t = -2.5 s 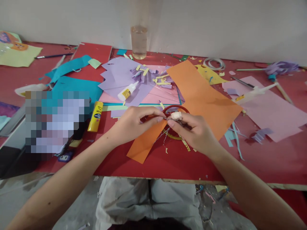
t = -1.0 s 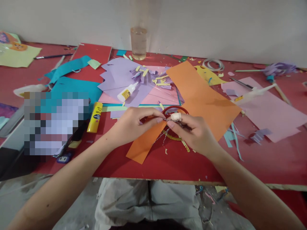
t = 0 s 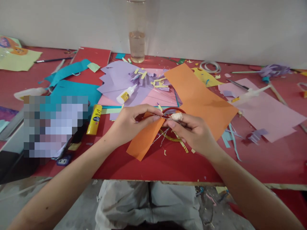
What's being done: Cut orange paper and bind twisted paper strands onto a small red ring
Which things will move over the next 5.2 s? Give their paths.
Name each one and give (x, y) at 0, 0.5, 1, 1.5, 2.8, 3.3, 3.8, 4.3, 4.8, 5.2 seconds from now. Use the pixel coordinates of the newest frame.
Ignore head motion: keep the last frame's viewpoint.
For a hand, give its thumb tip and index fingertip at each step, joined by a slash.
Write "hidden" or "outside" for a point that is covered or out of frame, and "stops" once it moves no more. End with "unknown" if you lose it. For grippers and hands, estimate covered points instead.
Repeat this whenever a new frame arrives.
left hand: (158, 117)/(162, 116) (160, 118)/(161, 113) (160, 119)/(163, 114) (159, 121)/(162, 109) (161, 117)/(161, 114) (160, 117)/(161, 116) (160, 118)/(161, 117) stops
right hand: (168, 122)/(169, 130) (168, 122)/(167, 127) (166, 123)/(163, 123) (168, 121)/(167, 124) (168, 121)/(173, 132) (167, 122)/(169, 129) (167, 122)/(169, 130) (166, 123)/(171, 132) stops

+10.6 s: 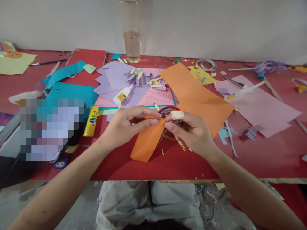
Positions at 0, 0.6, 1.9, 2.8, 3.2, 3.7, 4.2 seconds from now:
left hand: (158, 121)/(160, 117) (158, 121)/(155, 121) (153, 114)/(158, 113) (157, 119)/(158, 115) (156, 116)/(158, 116) stops
right hand: (165, 124)/(162, 123) (168, 121)/(164, 128) (169, 117)/(167, 121) (167, 120)/(165, 122) (165, 121)/(163, 123) (163, 123)/(164, 126) (163, 123)/(164, 127)

